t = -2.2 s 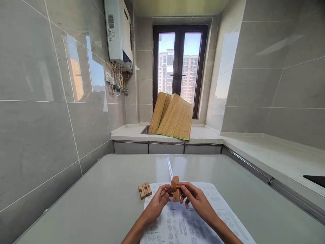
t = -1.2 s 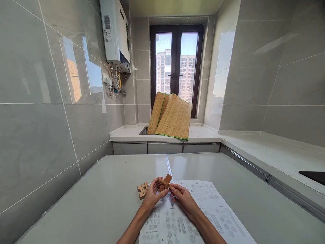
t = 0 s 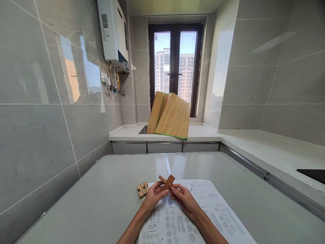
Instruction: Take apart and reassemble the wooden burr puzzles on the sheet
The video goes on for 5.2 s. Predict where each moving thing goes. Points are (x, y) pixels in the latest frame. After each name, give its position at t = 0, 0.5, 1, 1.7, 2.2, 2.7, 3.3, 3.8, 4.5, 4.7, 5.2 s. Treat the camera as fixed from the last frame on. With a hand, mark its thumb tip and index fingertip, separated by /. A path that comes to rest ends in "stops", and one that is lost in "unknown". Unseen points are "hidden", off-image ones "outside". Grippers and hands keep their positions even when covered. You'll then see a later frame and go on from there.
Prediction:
flat notched wooden puzzle piece: (168, 183) (170, 186) (168, 191) (166, 194) (164, 195) (158, 190) hidden hidden hidden hidden hidden
second flat notched wooden puzzle piece: (164, 180) (167, 178) (179, 173) (175, 175) (174, 175) (171, 177) (166, 185) stops
flat slotted wooden puzzle piece: (169, 186) (172, 184) (180, 177) (177, 179) (177, 180) (174, 182) (168, 188) (169, 190) (171, 190) (172, 190) (175, 188)
left hand: (168, 191)/(168, 183) (167, 189)/(168, 187) (167, 188)/(168, 188) (164, 195)/(165, 196) (165, 196)/(165, 195) (161, 187)/(160, 189) (160, 182)/(162, 189) (162, 183)/(164, 190) stops
right hand: (174, 189)/(171, 187) (175, 188)/(174, 187) (182, 182)/(183, 180) (180, 184)/(181, 182) (180, 184)/(180, 182) (177, 187)/(179, 184) (174, 191)/(171, 186) (174, 192)/(169, 186) (175, 189)/(171, 185) (175, 188)/(171, 185) (176, 186)/(174, 184)

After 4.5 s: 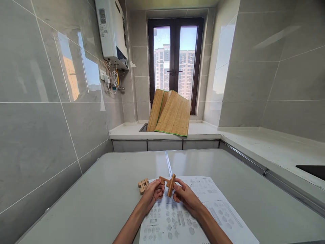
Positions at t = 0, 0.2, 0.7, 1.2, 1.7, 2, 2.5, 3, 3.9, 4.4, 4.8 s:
flat notched wooden puzzle piece: hidden hidden hidden hidden hidden hidden (163, 196) (155, 189) stops
second flat notched wooden puzzle piece: (168, 182) (167, 182) (168, 182) (162, 186) (167, 200) (167, 201) (167, 203) (160, 201) (156, 197) stops
flat slotted wooden puzzle piece: (171, 186) (172, 186) (175, 184) (177, 184) (173, 197) (172, 200) (172, 201) (165, 203) (159, 202) stops
left hand: (162, 179)/(163, 185) (162, 180)/(164, 184) (163, 180)/(165, 185) (157, 177)/(158, 186) (166, 187)/(165, 192) (166, 190)/(164, 192) (162, 187)/(162, 190) (147, 180)/(150, 181) (137, 179)/(141, 180) stops
right hand: (175, 185)/(171, 181) (175, 184)/(172, 182) (176, 182)/(174, 180) (178, 180)/(176, 178) (171, 191)/(170, 187) (172, 193)/(170, 190) (168, 202)/(166, 197) (166, 206)/(162, 204) (172, 192)/(169, 194) (172, 195)/(169, 197) (172, 194)/(169, 197)

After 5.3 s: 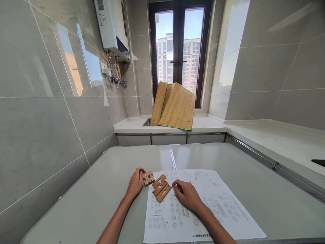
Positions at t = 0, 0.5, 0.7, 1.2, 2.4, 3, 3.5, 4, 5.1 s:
notched wooden puzzle block: (152, 177) (152, 177) (152, 177) (151, 176) (186, 178) (182, 176) (185, 175) (182, 169) (179, 173)
second notched wooden puzzle block: (145, 180) (145, 180) (145, 178) (146, 179) (178, 178) (173, 176) stops
narrow-necked wooden puzzle block: (149, 178) (149, 178) (148, 176) (148, 178) (181, 178) (174, 177) (176, 181) (177, 181) (178, 183)
left hand: (142, 171)/(144, 172) (146, 171)/(146, 172) (150, 174)/(146, 172) (153, 180)/(149, 172) (186, 189)/(181, 169) (177, 183)/(172, 170) stops
right hand: (176, 186)/(173, 189) (176, 187)/(173, 189) (176, 187)/(173, 189) (176, 187)/(173, 189) (182, 173)/(177, 174) (183, 178)/(179, 177) (184, 174)/(182, 173) (186, 170)/(180, 172) (185, 171)/(182, 175)

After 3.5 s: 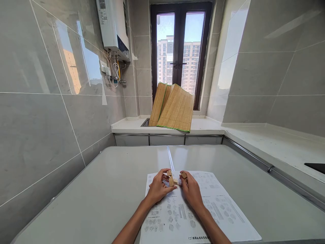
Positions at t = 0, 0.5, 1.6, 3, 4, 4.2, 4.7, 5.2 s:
notched wooden puzzle block: (183, 176) (180, 171) (177, 174) (176, 196) stops
second notched wooden puzzle block: (171, 179) (170, 178) (170, 178) (167, 171) (171, 171) stops
narrow-necked wooden puzzle block: (174, 182) (174, 183) (176, 184) (176, 182) (175, 173) (175, 174) (177, 170) (184, 166)
left hand: (176, 188)/(171, 171) (176, 187)/(170, 170) (176, 187)/(170, 171) (167, 172)/(168, 173) (170, 176)/(171, 173) stops
right hand: (182, 176)/(179, 175) (184, 171)/(178, 174) (183, 172)/(180, 176) (179, 180)/(179, 180) (179, 177)/(177, 174) (178, 179)/(177, 173) (184, 174)/(182, 170) (190, 172)/(190, 169)

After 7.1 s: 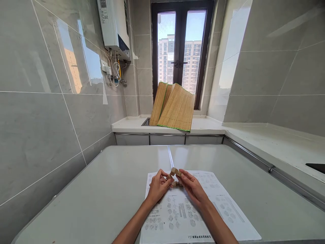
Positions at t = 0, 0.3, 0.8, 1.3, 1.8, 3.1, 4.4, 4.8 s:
narrow-necked wooden puzzle block: (176, 172) (175, 171) (173, 174) (171, 176) (173, 175) (168, 170) (171, 174) (173, 177)
left hand: (174, 178)/(169, 178) (174, 179)/(175, 176) (176, 182)/(174, 170) (175, 182)/(172, 172) (176, 185)/(172, 170) (167, 171)/(169, 170) (171, 178)/(171, 172) (171, 182)/(173, 173)
right hand: (183, 175)/(181, 170) (182, 175)/(181, 170) (177, 179)/(177, 175) (178, 178)/(176, 174) (179, 177)/(178, 173) (178, 184)/(176, 184) (178, 176)/(181, 181) (179, 176)/(180, 179)

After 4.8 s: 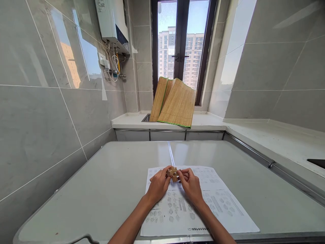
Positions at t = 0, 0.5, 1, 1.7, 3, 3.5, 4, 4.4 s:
flat notched wooden puzzle piece: hidden hidden hidden hidden (161, 177) (164, 178) (157, 168) (159, 173)
flat slotted wooden puzzle piece: (161, 192) (161, 192) (161, 192) (161, 192) (161, 192) (164, 192) (166, 190) (169, 180)
notched wooden puzzle block: (170, 173) (171, 173) (171, 173) (173, 175) (205, 172) stops
second notched wooden puzzle block: (175, 176) (175, 177) (174, 176) (174, 176) (205, 172) stops
narrow-necked wooden puzzle block: (173, 172) (172, 171) (172, 172) (173, 174) (205, 171) stops
left hand: (171, 177)/(173, 168) (177, 184)/(173, 169) (177, 183)/(172, 170) (176, 183)/(175, 167) (161, 172)/(157, 177) (163, 172)/(158, 183) (155, 162)/(158, 171) (158, 169)/(159, 173)
right hand: (179, 171)/(180, 174) (179, 172)/(180, 173) (177, 174)/(177, 175) (179, 171)/(176, 180) (179, 173)/(179, 174) (167, 195)/(169, 184) (168, 190)/(169, 190) (172, 179)/(173, 182)

